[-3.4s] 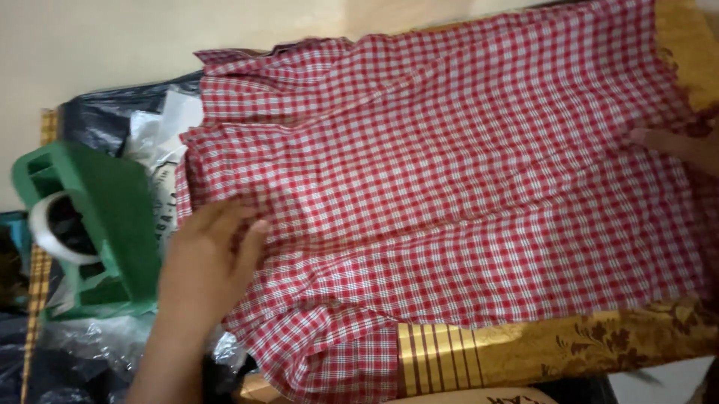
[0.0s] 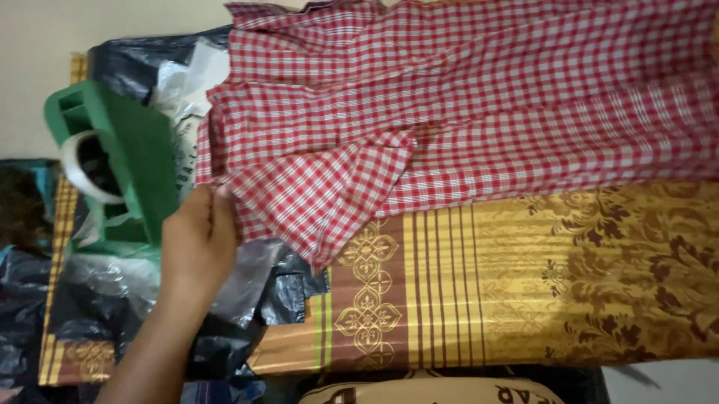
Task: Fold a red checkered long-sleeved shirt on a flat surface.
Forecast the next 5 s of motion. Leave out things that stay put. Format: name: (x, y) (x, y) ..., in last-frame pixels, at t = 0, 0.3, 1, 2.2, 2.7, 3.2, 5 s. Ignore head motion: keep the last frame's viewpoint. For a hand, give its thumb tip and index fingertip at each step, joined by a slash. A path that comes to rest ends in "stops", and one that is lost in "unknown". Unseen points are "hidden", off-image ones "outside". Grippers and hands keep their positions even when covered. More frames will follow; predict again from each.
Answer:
red checkered shirt: (449, 112) (460, 122) (457, 122) (464, 114) (465, 113) (460, 115) (454, 121)
left hand: (224, 193)/(227, 213) (229, 185)/(227, 207) (237, 192)/(233, 197) (246, 196)/(216, 174) (270, 197)/(283, 203) (248, 213)/(292, 172) (338, 224)/(328, 184)

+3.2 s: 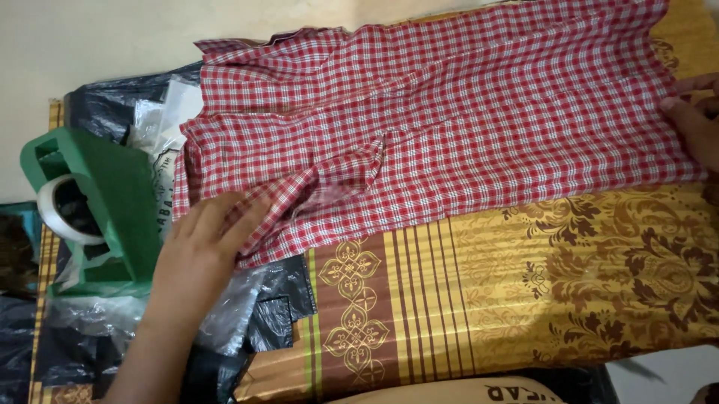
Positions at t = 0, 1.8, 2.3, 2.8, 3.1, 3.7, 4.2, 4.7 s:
left hand: (224, 243)/(264, 199) (315, 245)/(302, 207) (308, 265)/(300, 208) (299, 232)/(294, 207) (297, 233)/(295, 206) (289, 231)/(294, 205) stops

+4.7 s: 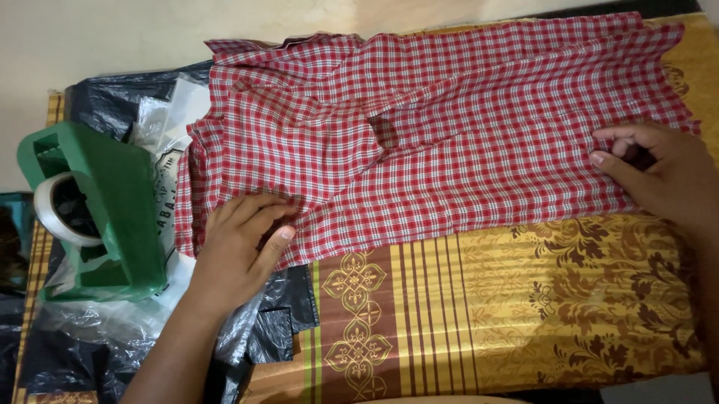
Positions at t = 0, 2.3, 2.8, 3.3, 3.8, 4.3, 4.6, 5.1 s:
left hand: (289, 232)/(295, 208) (302, 244)/(299, 213) (300, 245)/(298, 210) (296, 240)/(298, 209) (284, 229)/(288, 203) (242, 207)/(231, 175) (242, 211)/(249, 185) (242, 212)/(249, 185)

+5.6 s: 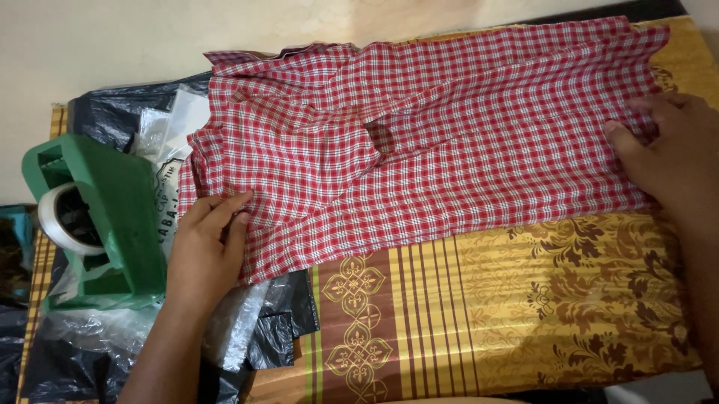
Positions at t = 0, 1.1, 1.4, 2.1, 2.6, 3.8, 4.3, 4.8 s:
right hand: (611, 124)/(633, 101) (611, 123)/(626, 112) (612, 121)/(629, 110) (610, 133)/(622, 122) (613, 125)/(630, 111) (622, 132)/(651, 96) (644, 110)/(681, 76) (652, 112)/(673, 83)

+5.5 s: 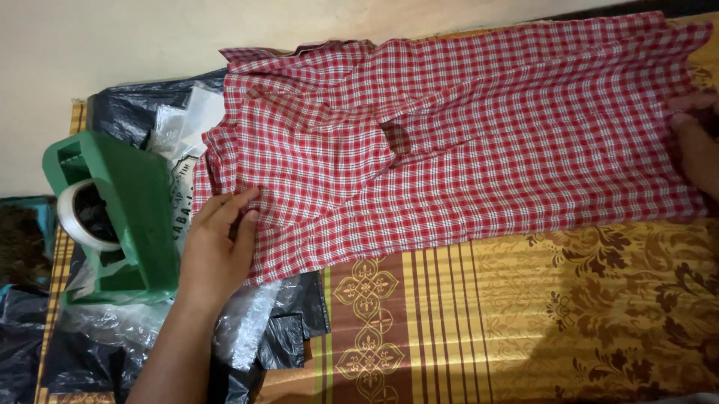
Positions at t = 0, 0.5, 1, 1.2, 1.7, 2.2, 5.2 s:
left hand: (252, 215)/(253, 189) (245, 213)/(246, 183) (256, 217)/(228, 176) (259, 218)/(232, 179) (258, 219)/(230, 179) stops

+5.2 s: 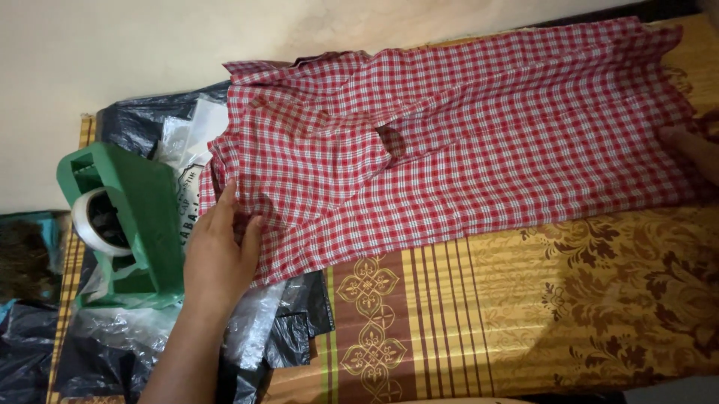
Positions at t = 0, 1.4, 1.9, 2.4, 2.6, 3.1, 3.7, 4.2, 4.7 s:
red checkered shirt: (440, 144) (444, 160) (451, 163) (448, 166) (448, 166) (446, 165) (443, 167) stops
left hand: (257, 221)/(229, 180) (249, 241)/(245, 236) (247, 238)/(245, 237) (251, 221)/(246, 251) (249, 221)/(247, 241) (245, 216)/(245, 242) (242, 216)/(244, 251) (241, 218)/(240, 248) (246, 216)/(232, 261)

